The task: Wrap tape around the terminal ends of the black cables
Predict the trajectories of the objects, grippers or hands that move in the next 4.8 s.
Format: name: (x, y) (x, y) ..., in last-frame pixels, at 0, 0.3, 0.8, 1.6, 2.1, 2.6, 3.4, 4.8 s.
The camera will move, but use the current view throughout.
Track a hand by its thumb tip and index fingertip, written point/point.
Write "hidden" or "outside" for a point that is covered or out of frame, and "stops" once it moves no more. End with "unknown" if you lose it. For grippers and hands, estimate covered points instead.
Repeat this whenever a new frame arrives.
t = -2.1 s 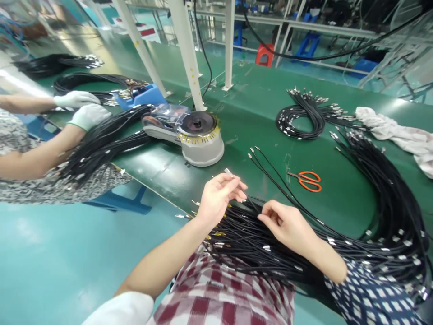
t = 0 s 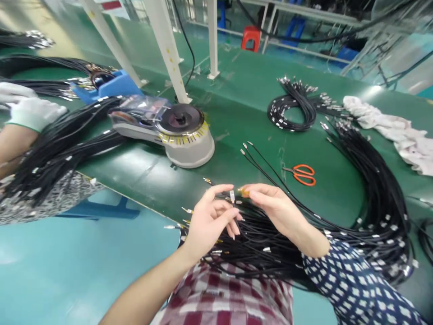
black cable with metal terminal: (239, 224) (238, 230) (240, 234) (243, 239) (246, 241) (244, 244) (251, 253) (239, 215)
piece of yellow tape: (244, 192) (238, 202) (236, 207) (238, 205) (239, 209) (235, 213) (239, 218) (217, 201)
left hand: (241, 206)/(230, 188) (240, 215)/(232, 195) (241, 216)/(233, 196) (232, 206)/(232, 199) (235, 212)/(234, 203) (240, 219)/(232, 221) (244, 225)/(237, 223) (223, 208)/(222, 210)
right hand: (248, 194)/(244, 193) (240, 207)/(242, 205) (237, 208)/(240, 209) (244, 203)/(239, 207) (242, 210)/(241, 212) (240, 212)/(241, 218) (243, 218)/(241, 218) (268, 177)/(272, 176)

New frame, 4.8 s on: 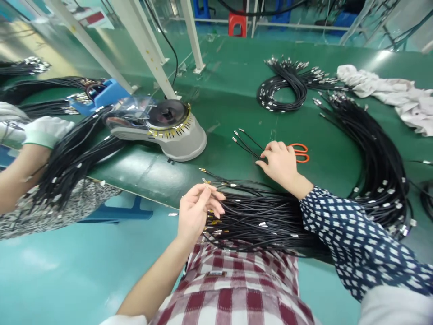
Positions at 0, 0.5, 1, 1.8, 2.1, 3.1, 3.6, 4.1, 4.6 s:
black cable with metal terminal: (227, 191) (234, 186) hidden hidden hidden hidden hidden hidden hidden
black cable with metal terminal: (253, 154) (254, 152) (252, 156) (252, 171) (250, 193) (246, 198) (244, 199) (242, 200) (243, 203)
black cable with metal terminal: (252, 150) (252, 150) (253, 151) (255, 152) (249, 164) stops
piece of yellow tape: hidden hidden hidden hidden (254, 169) (238, 183) (237, 181) (236, 184) (234, 186)
left hand: (213, 188)/(214, 191) (219, 185)/(217, 196) (241, 141)/(237, 147) (248, 156)/(241, 162) (248, 183)/(241, 170) (246, 192)/(239, 178) (235, 181)/(238, 179) (241, 187)/(235, 191) (243, 193)/(232, 193)
right hand: (260, 159)/(264, 158) (264, 153)/(264, 158) (263, 161)/(264, 161) (253, 156)/(254, 158) (257, 167)/(258, 162) (241, 180)/(250, 179) (241, 180)/(249, 180) (240, 180)/(251, 175) (237, 185)/(252, 179)

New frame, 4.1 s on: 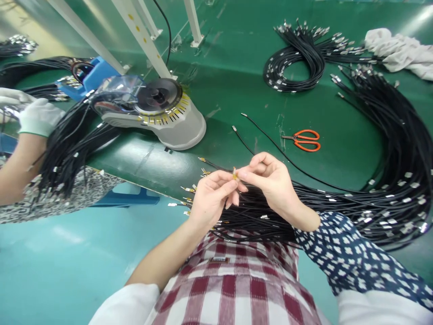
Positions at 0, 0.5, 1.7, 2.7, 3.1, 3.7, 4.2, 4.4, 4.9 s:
black cable with metal terminal: (242, 195) (242, 198) (259, 183) (227, 185) (226, 185) (201, 194) (211, 193) (211, 193) (212, 189)
black cable with metal terminal: (251, 151) (251, 151) (251, 151) (273, 145) (263, 140) stops
left hand: (241, 180)/(235, 184) (243, 187)/(231, 185) (232, 169)/(233, 166) (209, 166)/(209, 171) (202, 174)/(210, 172) (194, 184)/(195, 184) (196, 183)/(199, 184) (197, 182)/(198, 187) (200, 180)/(199, 188)
right hand: (240, 173)/(253, 167) (236, 179)/(254, 171) (323, 175)/(318, 169) (336, 189)/(332, 184) (245, 192)/(245, 193) (192, 189)/(201, 199) (204, 188)/(209, 199) (205, 190)/(212, 202) (207, 185)/(211, 196)

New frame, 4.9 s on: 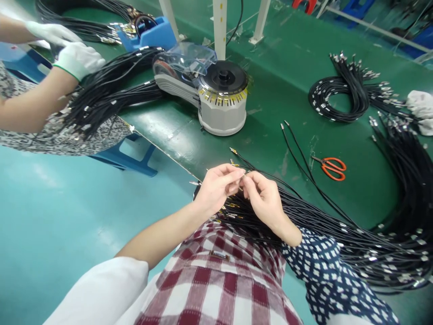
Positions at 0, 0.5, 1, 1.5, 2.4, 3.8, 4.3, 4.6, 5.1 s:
black cable with metal terminal: (250, 183) (256, 175) hidden hidden hidden hidden hidden hidden hidden
black cable with metal terminal: (294, 154) (294, 154) (285, 155) (264, 175) (261, 185) (256, 181) (255, 187) (255, 193) (254, 197)
piece of yellow tape: hidden hidden hidden hidden hidden (253, 67) (269, 68) (264, 165) (257, 177)
left hand: (246, 171)/(239, 178) (244, 172)/(237, 178) (268, 157)/(260, 147) (267, 161)/(263, 151) (264, 166)/(268, 156) (255, 165)/(250, 171) (255, 165)/(251, 166) (256, 172)/(253, 162) (258, 180)/(255, 169)
right hand: (245, 178)/(243, 189) (263, 166)/(261, 173) (294, 172)/(295, 174) (270, 160)/(266, 162) (261, 161)/(259, 169) (254, 67)/(252, 73) (266, 81)/(267, 75) (268, 167)/(267, 170) (261, 177)/(261, 182)

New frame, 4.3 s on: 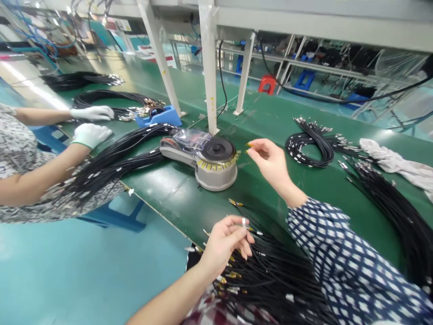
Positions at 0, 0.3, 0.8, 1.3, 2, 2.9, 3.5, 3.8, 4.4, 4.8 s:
black cable with metal terminal: (252, 247) (256, 256) (261, 263) (264, 265) (265, 264) (262, 267) (262, 267) (263, 268) (265, 272) (270, 277)
piece of yellow tape: (248, 145) (257, 225) (253, 240) (252, 241) (253, 238) (251, 243) (251, 243) (251, 244) (252, 246) (255, 249)
left hand: (249, 226)/(246, 223) (251, 234)/(247, 221) (254, 243)/(250, 229) (256, 244)/(252, 231) (261, 248)/(247, 245) (260, 249)/(257, 227) (258, 248)/(259, 230) (253, 240)/(259, 231) (258, 252)/(248, 252) (261, 254)/(255, 259)
right hand: (247, 154)/(247, 149) (260, 228)/(261, 230) (256, 242)/(257, 245) (255, 241)/(256, 246) (257, 238)/(256, 245) (253, 242)/(256, 248) (252, 240)/(254, 246) (254, 242)/(257, 252) (256, 245)/(255, 251) (256, 248)/(258, 252)

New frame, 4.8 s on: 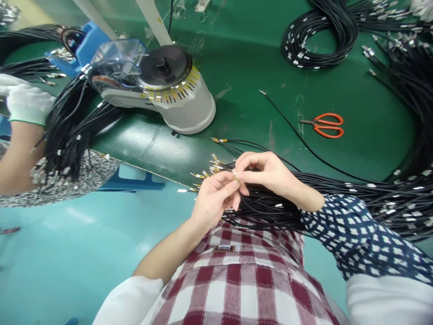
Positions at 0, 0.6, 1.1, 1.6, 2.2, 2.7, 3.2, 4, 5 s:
black cable with metal terminal: (244, 197) (242, 196) (245, 205) (237, 178) hidden hidden hidden hidden hidden
black cable with metal terminal: (284, 116) (284, 116) (284, 116) (284, 118) (254, 156) (251, 177) (244, 192) stops
piece of yellow tape: (235, 177) (235, 174) (236, 176) (214, 162) hidden hidden hidden hidden hidden
piece of yellow tape: hidden hidden hidden hidden hidden (263, 165) (241, 171) (236, 173) (236, 169)
left hand: (242, 179)/(238, 185) (243, 179)/(234, 183) (242, 180)/(238, 184) (228, 168)/(231, 172) (224, 153)/(224, 150) (243, 166)/(244, 158) (241, 175)/(236, 160) (243, 177)/(234, 163) (242, 176)/(229, 164)
right hand: (234, 175)/(239, 178) (234, 175)/(238, 174) (236, 178)/(237, 180) (286, 123)/(290, 120) (282, 161)/(284, 164) (268, 167)/(270, 162) (244, 171)/(249, 160) (234, 172)/(246, 166) (238, 169)/(248, 161)

